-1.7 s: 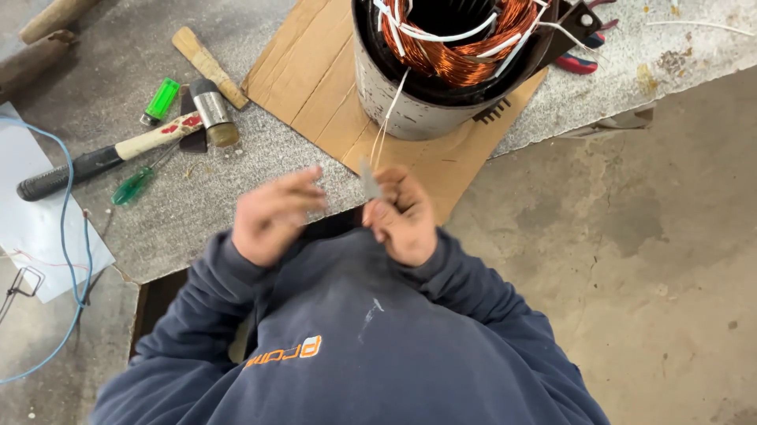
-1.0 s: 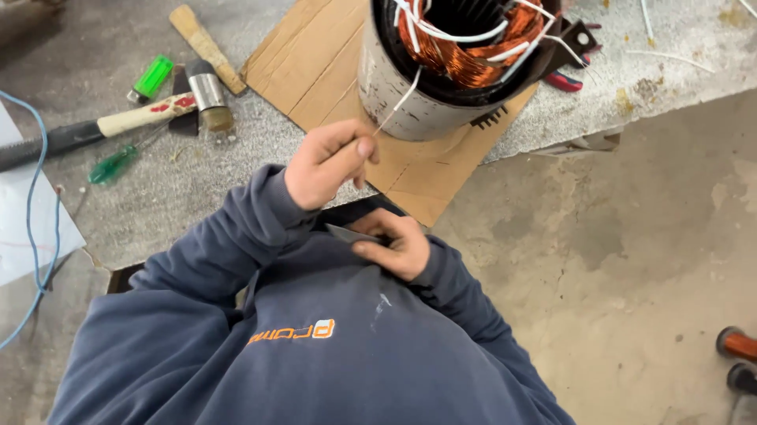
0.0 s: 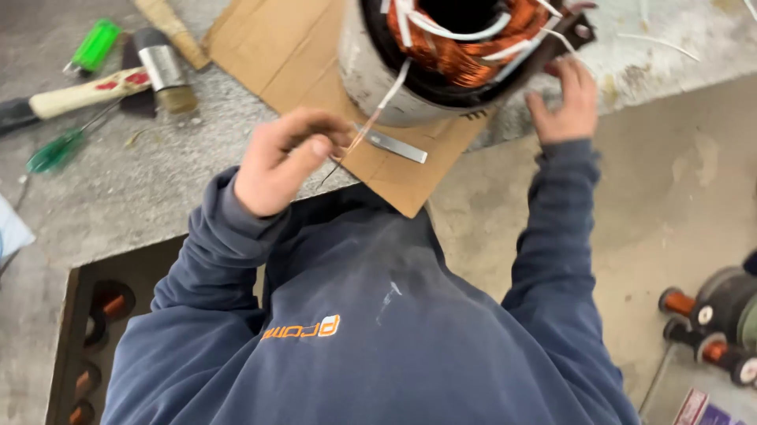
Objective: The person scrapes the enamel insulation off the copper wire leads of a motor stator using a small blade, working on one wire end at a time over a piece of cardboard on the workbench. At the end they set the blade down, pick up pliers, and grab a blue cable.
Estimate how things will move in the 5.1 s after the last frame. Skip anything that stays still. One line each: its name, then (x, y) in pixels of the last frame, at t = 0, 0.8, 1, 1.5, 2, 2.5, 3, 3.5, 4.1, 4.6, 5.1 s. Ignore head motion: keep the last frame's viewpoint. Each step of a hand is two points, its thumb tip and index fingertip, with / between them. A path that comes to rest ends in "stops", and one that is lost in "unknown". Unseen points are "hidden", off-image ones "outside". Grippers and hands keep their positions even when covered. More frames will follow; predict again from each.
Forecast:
motor stator with copper windings: (450, 50) (450, 50) (450, 50) (450, 50) (450, 50) (450, 50) (450, 50) (450, 50) (450, 50) (450, 50) outside
red and blue handled cutting pliers: (554, 68) (572, 163) (467, 194) (407, 166) (406, 168) (395, 162) (408, 136) stops
short copper wire offcut: hidden hidden hidden hidden hidden (340, 173) (380, 203) (379, 208) hidden hidden hidden
left hand: (317, 133)/(332, 122) (352, 144)/(361, 147) (364, 154)/(373, 151) (358, 154)/(368, 149) (356, 159)/(368, 149) (337, 181)/(344, 176) (371, 209)/(382, 195) (371, 213)/(375, 199) (333, 162)/(335, 162) outside outside
right hand: (532, 97)/(554, 68) (555, 179)/(552, 146) (456, 239)/(438, 209) (425, 198)/(412, 145) (429, 197)/(413, 149) (419, 184)/(414, 149) (386, 221)/(390, 190) (389, 213)/(389, 206) outside (516, 127)/(512, 116) (392, 142)/(448, 92)

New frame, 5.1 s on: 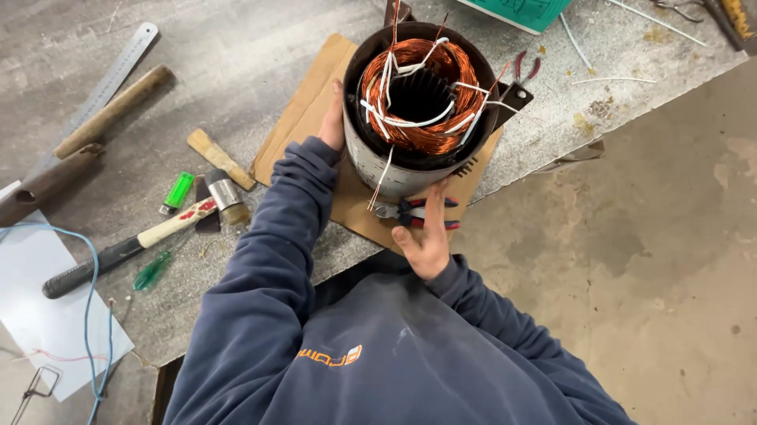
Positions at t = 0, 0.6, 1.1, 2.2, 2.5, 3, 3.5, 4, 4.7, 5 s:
motor stator with copper windings: (420, 106) (396, 136) (419, 120) (396, 195) stops
brown cardboard sheet: (367, 159) (354, 221) (379, 213) (354, 252) stops
left hand: (334, 83)/(371, 82) (318, 197)/(321, 158) (411, 250)/(366, 191) (373, 309)/(364, 297) (333, 315)/(325, 319) (329, 288)/(321, 288) (364, 267)/(369, 258) (373, 267)/(368, 267) (362, 275)/(357, 271) (326, 260)/(322, 251)
right hand: (396, 231)/(436, 183) (452, 204)/(459, 180) (445, 132)/(438, 111) (408, 269)/(396, 259) (379, 246)/(354, 238) (344, 234)/(329, 240) (378, 277)/(379, 289) (378, 282)/(384, 279) (379, 289)/(388, 291) (385, 295)/(396, 300)

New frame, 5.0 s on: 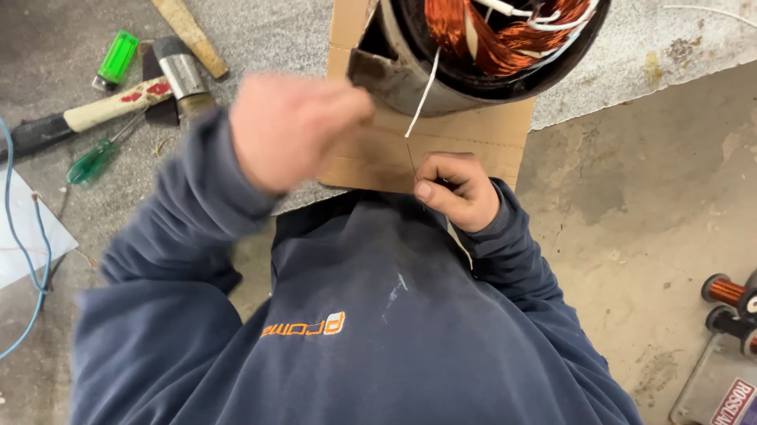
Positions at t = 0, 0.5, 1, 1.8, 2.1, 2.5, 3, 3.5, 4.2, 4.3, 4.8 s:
small steel blade: hidden hidden hidden hidden hidden hidden hidden hidden (508, 97) (519, 102) (423, 158)
left hand: (360, 133)/(357, 119) (300, 145)/(301, 154) (401, 135)/(400, 160) (385, 195)/(382, 197) (377, 192)/(375, 194) (393, 164)/(398, 174) (376, 168)/(373, 180) (381, 173)/(376, 177) (389, 170)/(380, 174) (393, 172)/(384, 178) (405, 172)/(383, 181)
right hand: (419, 186)/(428, 194) (402, 197)/(405, 209) (400, 193)/(398, 203) (409, 139)/(400, 161) (403, 172)/(403, 189) (394, 185)/(388, 193) (569, 100)/(553, 115) (522, 71)/(522, 62) (521, 138)/(501, 112) (520, 137)/(505, 121) (441, 161)/(436, 145)

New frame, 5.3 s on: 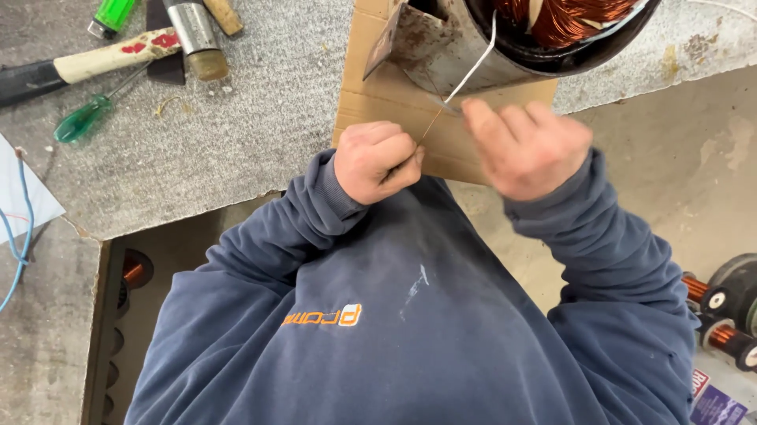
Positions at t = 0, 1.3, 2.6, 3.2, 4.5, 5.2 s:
small steel blade: (447, 107) (429, 100) (408, 146) (423, 105) (432, 122) (439, 115)
left hand: (421, 154)/(398, 159) (388, 143)/(384, 142) (392, 149)/(383, 171) (393, 154)/(384, 175) (415, 162)/(393, 171) (399, 163)/(391, 185)
right hand: (483, 125)/(471, 101) (475, 140)/(458, 101) (451, 165)/(429, 132) (448, 122)/(447, 101) (447, 140)/(447, 115) (452, 129)/(444, 106)

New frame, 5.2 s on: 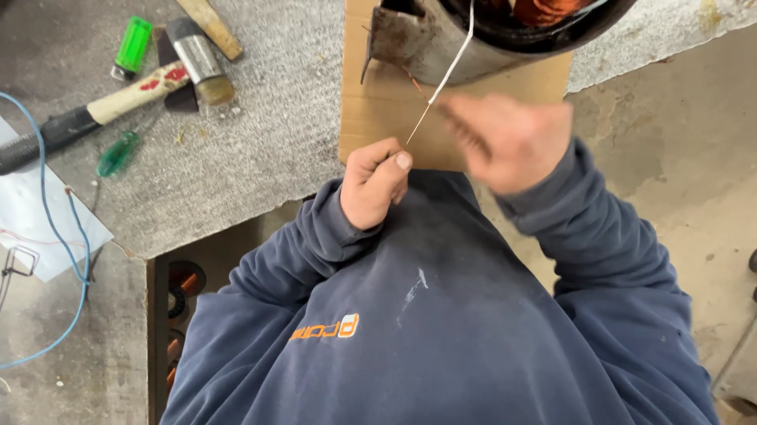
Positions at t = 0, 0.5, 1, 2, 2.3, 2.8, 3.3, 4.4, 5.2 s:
small steel blade: (435, 106) (448, 114) (461, 122) (413, 113) (422, 90) (417, 101) (415, 128) (442, 116) (419, 111)
left hand: (405, 158)/(400, 181) (397, 154)/(390, 178) (398, 154)/(376, 163) (382, 159)/(366, 166) (387, 159)/(368, 166) (388, 166)/(372, 167) (404, 170)/(380, 179) (407, 185)/(401, 196) (407, 186)/(403, 192)
right hand: (452, 120)/(439, 97) (448, 125)/(435, 102) (468, 138)/(471, 102) (468, 137)/(443, 114) (469, 118)/(451, 92) (465, 132)/(445, 106) (460, 144)/(436, 125) (473, 132)/(451, 108) (450, 128)/(448, 104)

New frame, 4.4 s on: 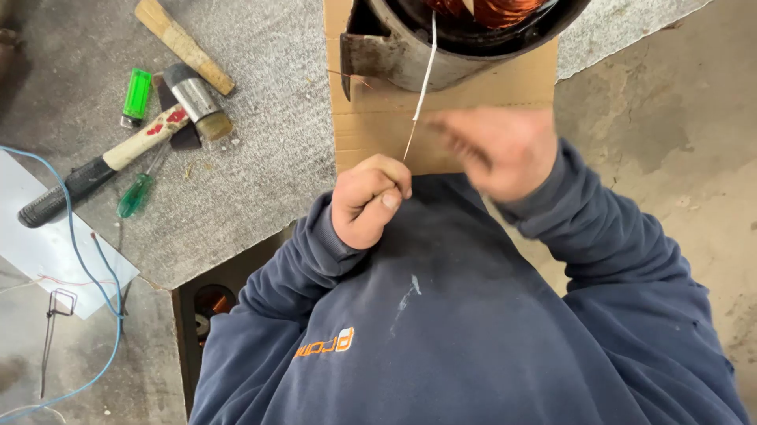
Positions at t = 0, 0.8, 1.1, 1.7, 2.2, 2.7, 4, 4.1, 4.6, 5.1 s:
small steel blade: (426, 125) (401, 124) (418, 126) (457, 132) (419, 111) (408, 147) (443, 108) (427, 151) (413, 144) (408, 150)
left hand: (398, 196)/(394, 206) (399, 197)/(396, 203) (410, 200)/(394, 206) (389, 188)/(382, 183) (384, 170)/(379, 173) (398, 190)/(385, 173) (404, 162)/(396, 168) (405, 155)/(396, 164) (417, 152)/(411, 160) (419, 149)/(407, 161)
right hand: (458, 138)/(433, 117) (435, 137)/(427, 115) (441, 152)/(421, 128) (470, 143)/(470, 115) (489, 148)/(439, 105) (475, 167)/(431, 142) (518, 139)/(475, 95) (498, 169)/(455, 142) (471, 167)/(436, 135) (469, 166)/(431, 136)

